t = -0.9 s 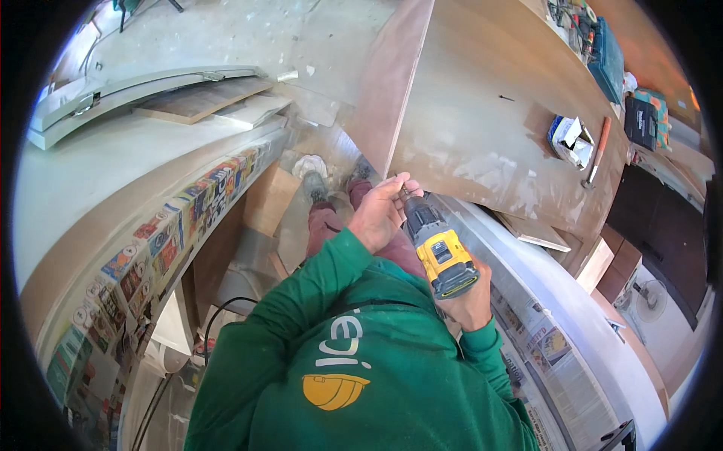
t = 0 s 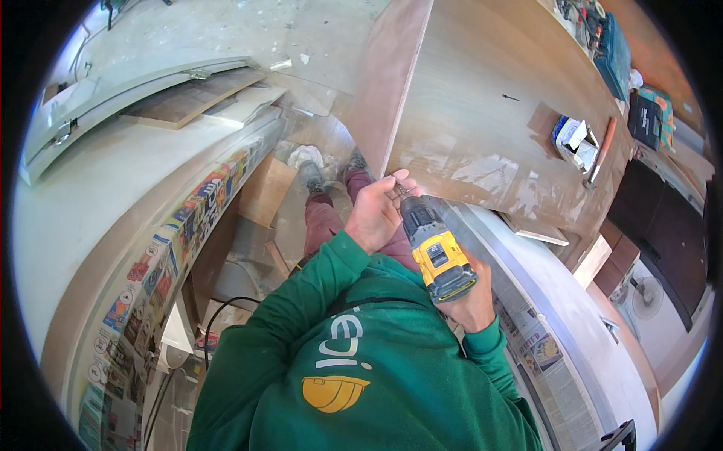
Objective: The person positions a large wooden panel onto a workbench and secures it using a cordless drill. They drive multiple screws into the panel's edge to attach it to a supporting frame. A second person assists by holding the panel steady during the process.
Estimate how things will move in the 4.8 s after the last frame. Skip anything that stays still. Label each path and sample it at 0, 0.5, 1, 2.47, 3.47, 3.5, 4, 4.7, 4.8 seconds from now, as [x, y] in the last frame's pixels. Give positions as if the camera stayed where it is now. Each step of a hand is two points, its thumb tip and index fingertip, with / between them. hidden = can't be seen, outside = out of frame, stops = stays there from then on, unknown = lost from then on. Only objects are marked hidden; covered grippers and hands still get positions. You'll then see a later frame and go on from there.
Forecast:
yellow and black cordless drill: [436, 250] [431, 248] [431, 246] [430, 230] [438, 218] [438, 218] [438, 220] [430, 230] [430, 232]
left hand: [392, 176]/[408, 172] [393, 172]/[404, 170] [393, 172]/[406, 175] [383, 181]/[378, 174] [384, 176]/[381, 163] [384, 176]/[382, 163] [392, 181]/[381, 162] [388, 180]/[379, 169] [387, 179]/[379, 169]
right hand: [421, 279]/[439, 249] [424, 274]/[435, 246] [419, 275]/[438, 250] [426, 261]/[433, 237] [426, 251]/[439, 228] [426, 250]/[439, 227] [428, 249]/[441, 231] [426, 266]/[438, 237] [423, 268]/[438, 238]

